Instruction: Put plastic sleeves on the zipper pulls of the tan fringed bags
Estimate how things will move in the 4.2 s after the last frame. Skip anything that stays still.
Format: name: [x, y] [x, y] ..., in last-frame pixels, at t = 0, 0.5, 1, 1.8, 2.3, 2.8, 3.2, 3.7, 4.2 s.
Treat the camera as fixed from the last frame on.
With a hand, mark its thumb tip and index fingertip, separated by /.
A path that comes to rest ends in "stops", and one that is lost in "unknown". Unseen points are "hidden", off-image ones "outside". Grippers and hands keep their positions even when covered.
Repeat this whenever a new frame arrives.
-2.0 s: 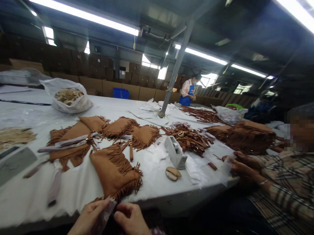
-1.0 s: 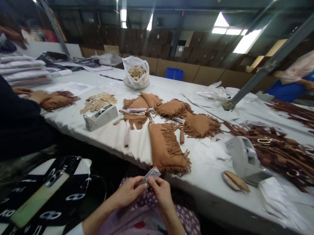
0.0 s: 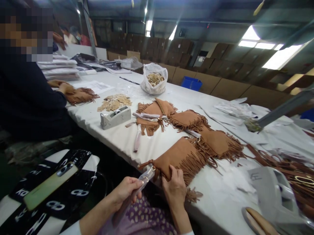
tan fringed bag: [181, 162] [179, 163] [177, 164] [175, 168] stops
wrapped bag strap with clasps: [127, 202] [127, 195] [127, 202] [128, 203] [128, 205] hidden hidden hidden [136, 197]
translucent white sleeve: [148, 174] [147, 172] [147, 178] [146, 179] [147, 177] [148, 179] [151, 180] [150, 184] [147, 188]
left hand: [144, 179]/[141, 188] [145, 176]/[143, 183] [144, 178]/[144, 188] [144, 180]/[142, 188] [143, 180]/[142, 188] [142, 182]/[145, 187] [144, 186]/[150, 185] [143, 194]/[151, 192] [135, 201]/[140, 206]
right hand: [164, 173]/[169, 167] [159, 173]/[154, 163] [162, 184]/[159, 177] [149, 176]/[148, 184] [143, 177]/[143, 185] [143, 180]/[143, 186] [148, 179]/[149, 188] [152, 176]/[152, 189] [148, 180]/[149, 188]

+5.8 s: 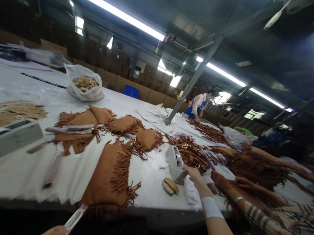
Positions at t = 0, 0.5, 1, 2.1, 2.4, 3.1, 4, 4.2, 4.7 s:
translucent white sleeve: hidden hidden [75, 216] [74, 218] [74, 220] [74, 221] [100, 210] [107, 209] [102, 220]
piece of clear tape: hidden [186, 179] [156, 197] [71, 223] hidden hidden hidden hidden hidden
right hand: [183, 163]/[183, 168] [186, 175]/[185, 181] [156, 195]/[156, 199] [69, 223]/[76, 230] [68, 221]/[76, 234] [91, 215]/[94, 212] [94, 215]/[99, 209] [101, 215]/[106, 205] [96, 229]/[103, 213]

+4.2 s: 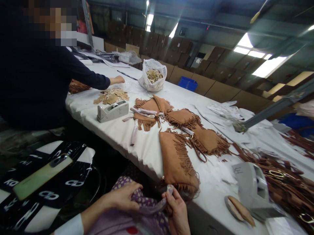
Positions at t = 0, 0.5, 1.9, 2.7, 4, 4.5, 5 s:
wrapped bag strap with clasps: [150, 209] [157, 213] hidden [177, 206] hidden [164, 187] [165, 191]
translucent white sleeve: [170, 190] [165, 195] hidden hidden hidden hidden hidden
left hand: [136, 206]/[143, 191] [161, 193]/[162, 186] [166, 184]/[169, 185] [180, 195]/[182, 198] unknown
right hand: [167, 191]/[167, 185] [163, 199]/[164, 189] [166, 186]/[160, 183] [186, 186]/[180, 184] [206, 168]/[204, 171] [215, 167]/[213, 171] [212, 171]/[209, 173]

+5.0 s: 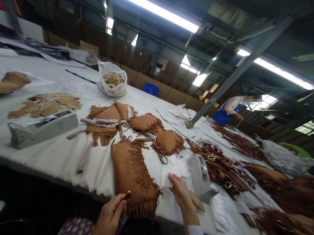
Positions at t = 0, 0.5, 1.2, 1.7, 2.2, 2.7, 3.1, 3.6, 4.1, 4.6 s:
wrapped bag strap with clasps: [122, 219] [118, 223] outside outside outside outside outside outside outside outside
translucent white sleeve: [168, 179] [152, 188] [135, 203] [145, 192] [142, 193] [135, 197] [103, 230] [104, 219] [108, 216] [106, 230]
left hand: [126, 200]/[130, 200] [128, 197]/[131, 204] [130, 203]/[131, 210] [129, 200]/[132, 200] [128, 202]/[131, 203] [126, 207]/[123, 196] [101, 202]/[105, 214] [104, 224]/outside [112, 211]/[110, 223] [116, 209]/[115, 216]
right hand: [169, 172]/[168, 174] [153, 181]/[151, 181] [134, 203]/[131, 199] [147, 191]/[147, 191] [143, 193]/[141, 191] [128, 204]/[128, 200] [114, 224]/[107, 218] [122, 214]/[120, 200] [121, 214]/[118, 201] [121, 220]/[119, 220]

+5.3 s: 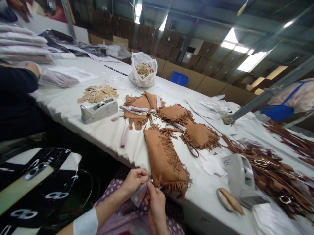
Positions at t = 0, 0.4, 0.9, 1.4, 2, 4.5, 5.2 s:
wrapped bag strap with clasps: hidden hidden hidden hidden [141, 200] [153, 199] hidden
translucent white sleeve: [140, 191] [144, 183] [145, 181] [152, 185] [148, 189] [153, 189] [151, 189]
piece of clear tape: hidden hidden hidden hidden hidden [228, 205] [150, 192]
left hand: [150, 177]/[148, 179] [147, 183]/[144, 190] [148, 183]/[148, 185] [149, 189]/[156, 190] [135, 179]/[136, 173] [151, 188]/[149, 199] [147, 193]/[149, 200]
right hand: [148, 180]/[150, 192] [148, 179]/[150, 191] [148, 180]/[150, 188] [155, 180]/[152, 185] [154, 181]/[155, 187] [229, 210]/[226, 212] [151, 190]/[149, 199]

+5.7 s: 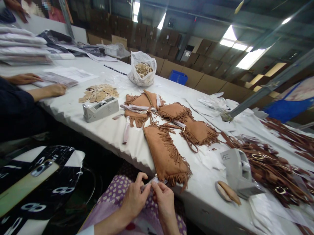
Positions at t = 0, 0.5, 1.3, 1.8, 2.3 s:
left hand: [149, 184]/[150, 180] [153, 181]/[151, 190] [152, 178]/[146, 190] [151, 184]/[149, 193] [155, 188]/[155, 189]
right hand: [152, 180]/[152, 187] [153, 182]/[152, 188] [168, 185]/[163, 188] [155, 186]/[164, 177] [165, 181]/[166, 172]

